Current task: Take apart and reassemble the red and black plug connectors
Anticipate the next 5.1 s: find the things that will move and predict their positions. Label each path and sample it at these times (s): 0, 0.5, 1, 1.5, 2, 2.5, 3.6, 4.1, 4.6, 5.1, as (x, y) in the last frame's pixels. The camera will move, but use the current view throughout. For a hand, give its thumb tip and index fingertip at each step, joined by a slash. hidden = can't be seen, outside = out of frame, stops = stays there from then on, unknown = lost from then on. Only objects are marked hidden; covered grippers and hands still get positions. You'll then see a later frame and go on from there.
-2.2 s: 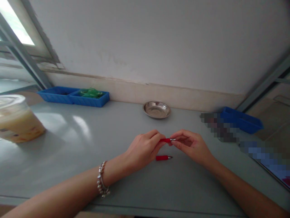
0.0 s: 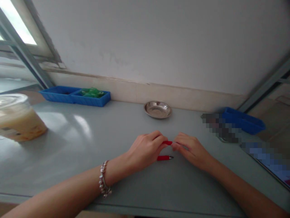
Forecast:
red plug connector: (167, 143) (168, 142) (167, 143) (166, 149) (165, 151) stops
red plug connector: hidden hidden hidden (157, 144) (157, 144) (161, 136) (163, 138) (167, 143) (166, 140) (166, 141)
small metal plug tip: hidden hidden hidden hidden hidden (180, 138) (180, 137) (172, 140) stops
left hand: (163, 146)/(167, 144) (164, 144)/(167, 143) (164, 147)/(166, 144) (156, 145)/(156, 144) (155, 143)/(154, 144) (160, 138)/(158, 137) (163, 140)/(163, 138) (163, 146)/(167, 143) stops
right hand: (171, 145)/(174, 152) (172, 144)/(172, 147) (171, 147)/(169, 145) (170, 150)/(170, 149) (169, 152)/(168, 149) (179, 140)/(178, 136) (180, 137)/(179, 138) (173, 140)/(171, 140) stops

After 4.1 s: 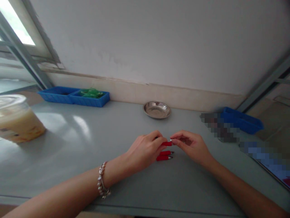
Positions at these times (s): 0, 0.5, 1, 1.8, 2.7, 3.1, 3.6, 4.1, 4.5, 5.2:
small metal plug tip: (171, 140) (171, 141) (171, 141) (172, 141) (173, 143) (172, 141) (172, 143) (172, 143) (173, 144) (172, 147)
left hand: (162, 146)/(166, 143) (163, 144)/(165, 141) (163, 144)/(165, 142) (164, 145)/(166, 142) (163, 144)/(167, 145) (163, 143)/(166, 142) (163, 146)/(166, 144) (161, 146)/(166, 144) (162, 147)/(166, 145) (158, 140)/(158, 136)
right hand: (172, 140)/(170, 140) (172, 141)/(171, 141) (172, 142)/(170, 141) (170, 143)/(167, 140) (171, 146)/(167, 144) (170, 146)/(168, 139) (170, 145)/(169, 147) (169, 146)/(168, 145) (169, 147)/(167, 145) (169, 150)/(168, 149)

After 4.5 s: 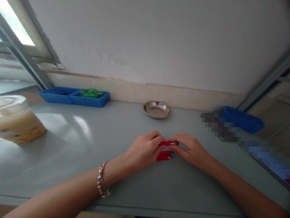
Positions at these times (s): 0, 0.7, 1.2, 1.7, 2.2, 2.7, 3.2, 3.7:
black plug connector: hidden (157, 136) (156, 134) (159, 135) (160, 136) (165, 140) stops
small metal plug tip: hidden hidden hidden hidden (182, 139) (173, 139) stops
left hand: (162, 147)/(166, 144) (158, 139)/(158, 135) (152, 141)/(154, 139) (156, 138)/(156, 135) (158, 139)/(159, 136) (162, 144)/(164, 140) stops
right hand: (170, 147)/(167, 145) (170, 149)/(169, 149) (169, 148)/(168, 148) (180, 134)/(179, 133) (182, 140)/(182, 141) (172, 141)/(171, 139) stops

